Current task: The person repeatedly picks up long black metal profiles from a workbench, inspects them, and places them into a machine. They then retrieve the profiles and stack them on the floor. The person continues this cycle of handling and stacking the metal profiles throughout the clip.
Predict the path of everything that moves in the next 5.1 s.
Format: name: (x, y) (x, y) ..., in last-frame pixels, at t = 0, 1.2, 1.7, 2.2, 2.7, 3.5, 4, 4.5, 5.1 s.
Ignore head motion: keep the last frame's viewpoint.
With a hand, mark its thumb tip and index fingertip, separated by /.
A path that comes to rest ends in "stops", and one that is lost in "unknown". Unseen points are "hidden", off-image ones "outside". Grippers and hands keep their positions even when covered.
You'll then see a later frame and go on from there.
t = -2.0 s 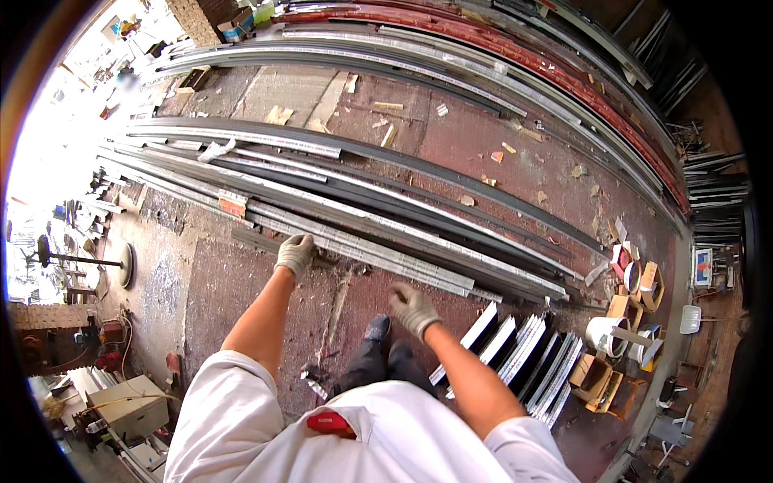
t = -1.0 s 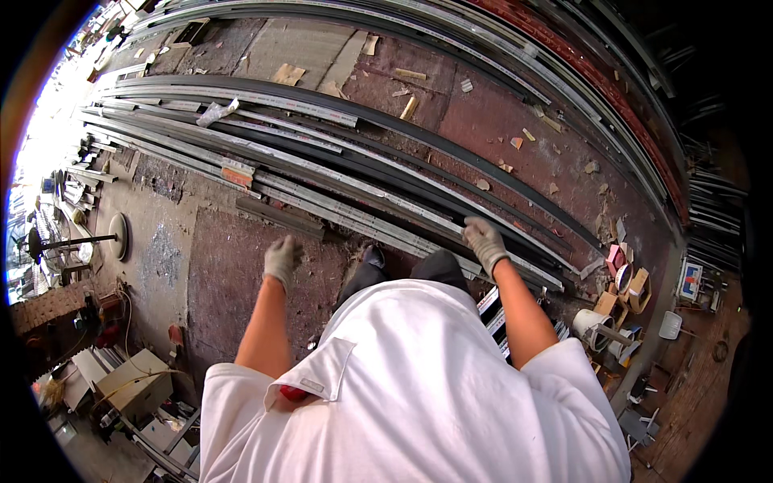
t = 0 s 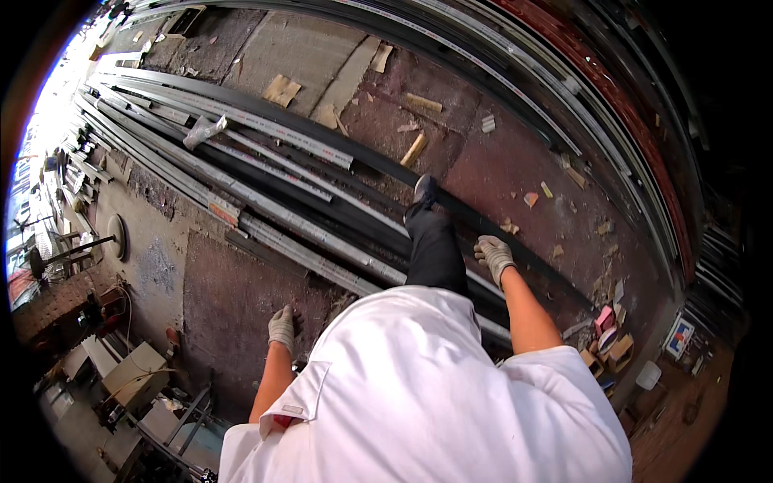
left hand: (290, 306)/(294, 310) (290, 44)/(295, 52) outside/(278, 5) (255, 47)/(250, 53) (203, 2)/(207, 6) outside unknown
right hand: (481, 240)/(477, 241) (471, 53)/(468, 58) outside outside outside outside outside outside unknown

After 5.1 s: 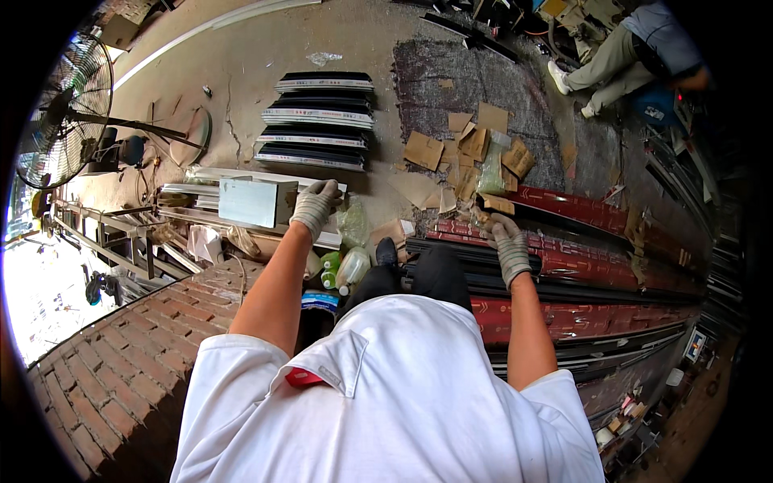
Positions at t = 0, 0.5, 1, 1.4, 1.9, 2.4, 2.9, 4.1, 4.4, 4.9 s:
left hand: (334, 183)/(339, 186) (314, 253)/(319, 263) (391, 57)/(389, 63) (358, 132)/(360, 143) (340, 18)/(346, 27) (360, 77)/(367, 81) (368, 22)/(375, 28) (313, 50)/(314, 49) (327, 64)/(330, 62) (334, 76)/(335, 76)
right hand: (496, 225)/(493, 218) (506, 247)/(503, 252) (514, 35)/(510, 40) (516, 84)/(515, 94) (485, 5)/(485, 11) outside outside (263, 82)/(265, 82) (278, 102)/(277, 102) (281, 110)/(281, 109)

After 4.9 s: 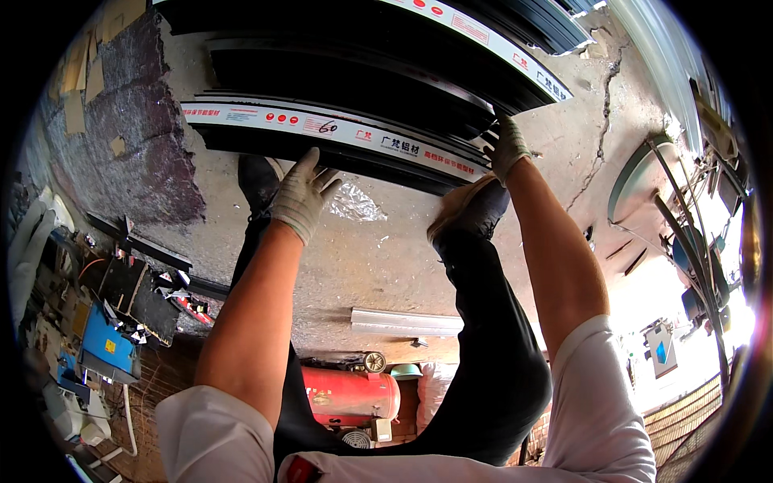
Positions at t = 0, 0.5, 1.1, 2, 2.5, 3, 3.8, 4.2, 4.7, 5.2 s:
bundle of black metal profiles with white labels: (338, 139) (332, 141) (327, 135) (317, 150) (313, 166) (319, 186) hidden hidden hidden hidden
black metal profile with white label: (350, 80) (350, 80) (334, 85) (310, 89) (302, 99) (271, 117) (62, 361) hidden hidden hidden
black metal profile with white label: (355, 60) (355, 60) (333, 68) (308, 75) (298, 87) (265, 105) hidden hidden hidden hidden
left hand: (315, 149)/(322, 151) (324, 149)/(329, 145) (337, 155)/(340, 147) (331, 165)/(332, 151) (300, 161)/(324, 149) (295, 178)/(315, 162) unknown
right hand: (497, 107)/(491, 113) (489, 107)/(483, 116) (468, 119)/(492, 102) (398, 128)/(419, 87) (394, 153)/(401, 120) (386, 181)/(393, 129) (232, 416)/(200, 353) unknown

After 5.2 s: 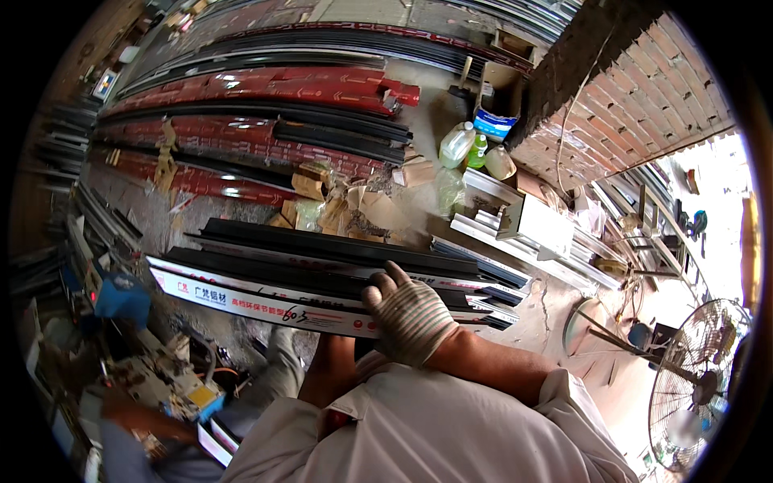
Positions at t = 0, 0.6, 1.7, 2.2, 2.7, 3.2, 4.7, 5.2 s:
black metal profile with white label: (308, 308) (245, 127) outside outside outside outside outside outside
black metal profile with white label: (324, 289) (259, 113) outside outside outside outside outside outside
right hand: (380, 326)/(374, 293) (274, 128)/(277, 114) outside outside outside outside outside outside

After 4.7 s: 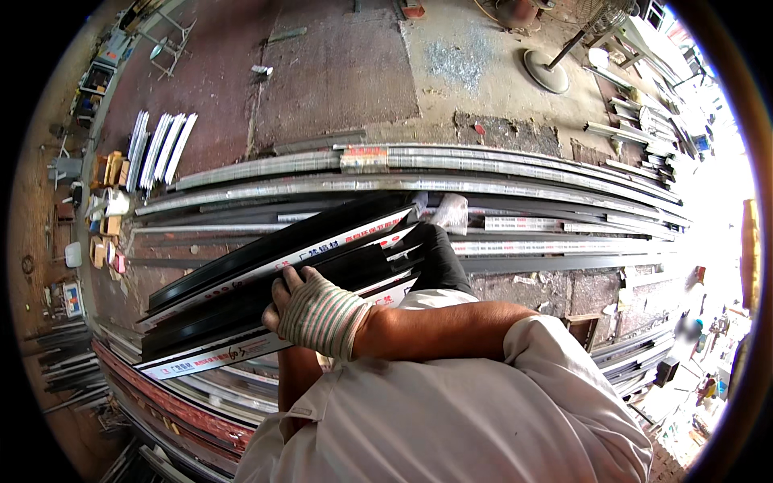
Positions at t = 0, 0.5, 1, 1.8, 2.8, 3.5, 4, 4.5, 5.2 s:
black metal profile with white label: (256, 338) (308, 82) outside outside outside outside outside outside outside
black metal profile with white label: (260, 315) (324, 56) outside outside outside outside outside outside outside
right hand: (295, 323)/(280, 305) (355, 88)/(347, 71) (418, 13)/outside outside outside outside outside outside outside

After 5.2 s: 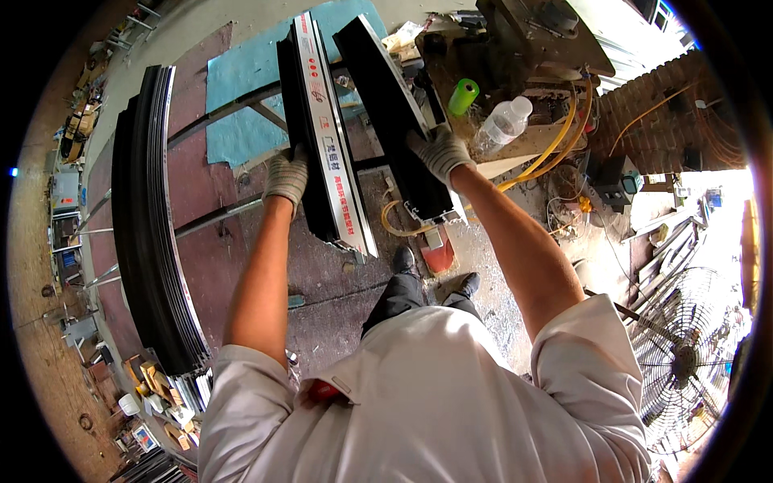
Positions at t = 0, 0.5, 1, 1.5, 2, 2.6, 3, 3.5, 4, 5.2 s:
black metal profile with white label: (394, 118) (396, 127) (410, 144) (476, 230) (545, 289) (573, 276) (579, 243) (570, 230) (574, 225) (572, 222)
left hand: (303, 144)/(303, 152) (298, 169)/(299, 175) (258, 231)/(263, 219) (472, 239)/(466, 217) (559, 281)/(547, 267) (589, 246)/(577, 245) (585, 187)/(575, 191) (575, 173)/(557, 179) (576, 147)/(543, 137) (574, 159)/(550, 164)
right hand: (406, 137)/(427, 136) (415, 133)/(427, 141) (434, 138)/(436, 147) (538, 256)/(532, 246) (582, 333)/(583, 322) (588, 354)/(584, 345) (595, 329)/(591, 317) (589, 323)/(584, 311) (599, 309)/(591, 297) (598, 309)/(589, 299)

